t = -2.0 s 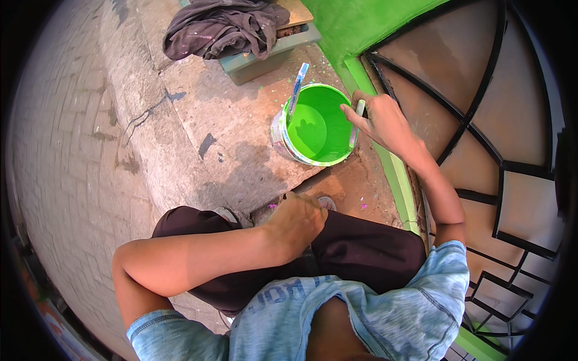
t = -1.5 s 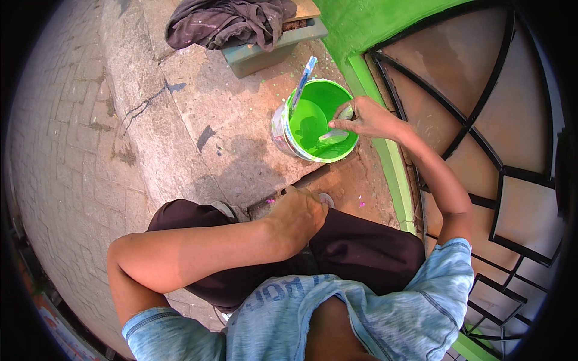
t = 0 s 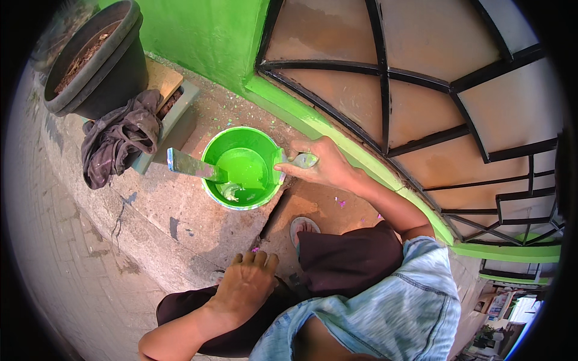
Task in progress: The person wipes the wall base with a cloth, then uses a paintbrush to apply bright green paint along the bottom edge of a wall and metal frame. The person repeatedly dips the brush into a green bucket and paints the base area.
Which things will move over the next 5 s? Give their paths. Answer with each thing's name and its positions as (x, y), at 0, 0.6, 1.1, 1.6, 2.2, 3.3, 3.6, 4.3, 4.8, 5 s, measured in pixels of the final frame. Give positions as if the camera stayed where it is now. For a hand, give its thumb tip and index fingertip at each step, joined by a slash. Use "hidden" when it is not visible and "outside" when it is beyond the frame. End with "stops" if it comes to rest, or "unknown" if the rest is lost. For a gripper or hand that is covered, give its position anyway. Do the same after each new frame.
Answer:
paintbrush with green bristles: (289, 163) (281, 155) (337, 150) (313, 120) (323, 132) (270, 91) (279, 94) (284, 96) (342, 135) (332, 127)
left hand: (273, 283)/(269, 266) (270, 282)/(266, 264) (266, 281)/(261, 256) (254, 277)/(248, 252) (255, 280)/(250, 253) (253, 276)/(249, 251) (261, 289)/(255, 263) (259, 287)/(253, 260) stops
right hand: (283, 168)/(295, 163) (266, 151)/(289, 144) (358, 141)/(359, 148) (323, 120)/(319, 121) (330, 131)/(332, 134) (270, 91)/(277, 92) (280, 89)/(287, 90) (285, 91)/(293, 93) (346, 129)/(349, 134) (337, 121)/(340, 126)

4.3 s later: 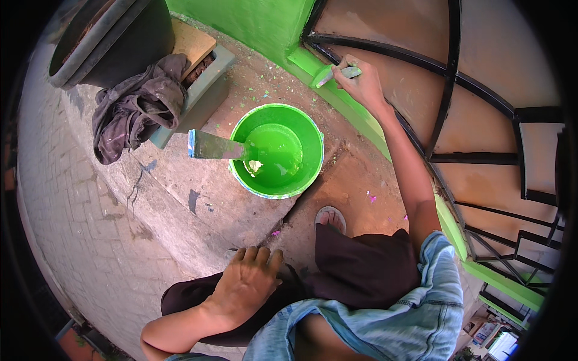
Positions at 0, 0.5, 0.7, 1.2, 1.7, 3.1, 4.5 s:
paintbrush with green bristles: (331, 75) (387, 128) (380, 118) (355, 99) (410, 160) (398, 154) (413, 169)
right hand: (334, 70)/(342, 74) (393, 123)/(395, 129) (386, 113)/(388, 119) (363, 97)/(366, 103) (417, 154)/(417, 163) (395, 155)/(399, 155) (412, 169)/(412, 172)

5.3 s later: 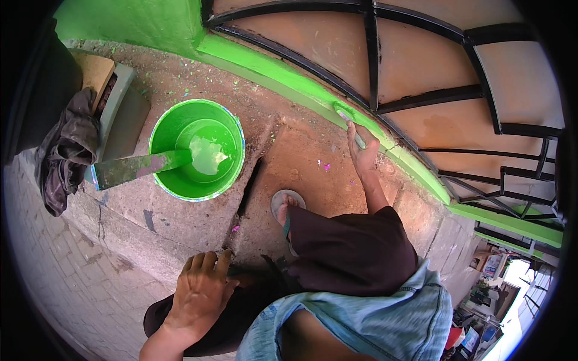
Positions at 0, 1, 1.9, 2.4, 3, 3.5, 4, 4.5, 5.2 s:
paintbrush with green bristles: (350, 125) (398, 151) (394, 147) (391, 140) (365, 121) (375, 135) (378, 130) (326, 86) (316, 78)
left hand: (233, 286)/(226, 256) (233, 283)/(228, 251) outside outside outside outside outside/(226, 352) outside/(225, 335) (170, 355)/(218, 316)
right hand: (348, 124)/(351, 124) (402, 144)/(396, 147) (401, 144)/(393, 145) (396, 132)/(389, 138) (379, 120)/(370, 123) (378, 128)/(373, 132) (384, 123)/(379, 127) (339, 75)/(331, 83) (329, 64)/(320, 74)

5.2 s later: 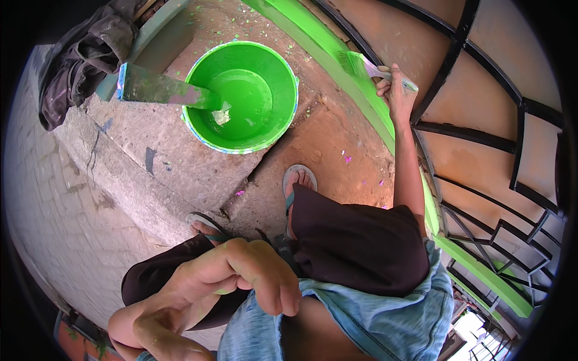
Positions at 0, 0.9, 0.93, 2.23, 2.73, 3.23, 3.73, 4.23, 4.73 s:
paintbrush with green bristles: (374, 72) (355, 57) (354, 59) (368, 86) (379, 111) (371, 106) (386, 129) (411, 181) (400, 158)
left hand: outside/(265, 305) outside/(257, 287) outside/(258, 285) (203, 347)/(249, 273) (268, 250)/(273, 246) (267, 283)/(280, 276) (285, 275)/(293, 263) (288, 280)/(292, 269) (281, 270)/(287, 260)
right hand: (392, 65)/(378, 70) (364, 59)/(357, 57) (365, 62)/(359, 60) (378, 87)/(372, 83) (385, 118)/(382, 113) (380, 119)/(376, 113) (394, 141)/(390, 134) (416, 187)/(412, 181) (408, 166)/(404, 161)

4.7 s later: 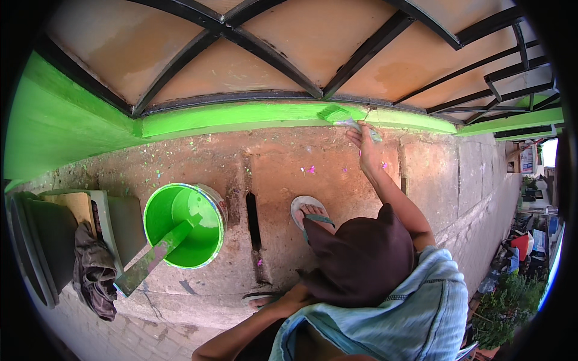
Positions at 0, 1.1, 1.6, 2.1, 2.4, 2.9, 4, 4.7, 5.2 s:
paintbrush with green bristles: (349, 123) (362, 123) (377, 124) (356, 132) (395, 133) (380, 133) (394, 126) (413, 130) (416, 132)
left hand: (319, 299)/(324, 286) (327, 295)/(336, 272) unknown
right hand: (361, 123)/(355, 121) (373, 125)/(368, 123) (388, 128)/(383, 126) (369, 136)/(366, 135) (400, 135)/(397, 135) (391, 135)/(386, 135) (403, 128)/(399, 128) (419, 131)/(417, 133) (420, 133)/(417, 133)

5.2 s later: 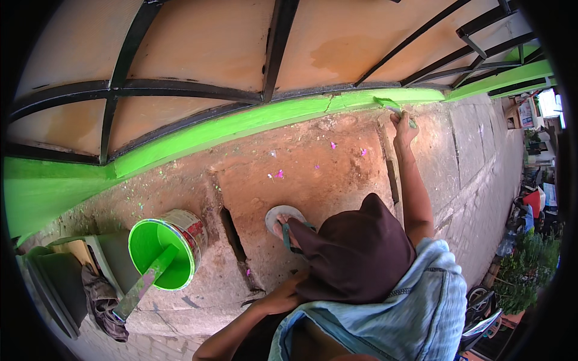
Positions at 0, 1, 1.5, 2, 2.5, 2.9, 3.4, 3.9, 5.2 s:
paintbrush with green bristles: (396, 110) (375, 111) (371, 109) (361, 114) (370, 113) (392, 106) (380, 101) (385, 113) (373, 105)
right hand: (400, 111)/(398, 112) (386, 112)/(384, 109) (380, 107)/(379, 104) (369, 112)/(369, 111) (376, 113)/(376, 111) (395, 103)/(395, 104) (385, 108)/(384, 101) (392, 120)/(391, 112) (383, 112)/(382, 107)

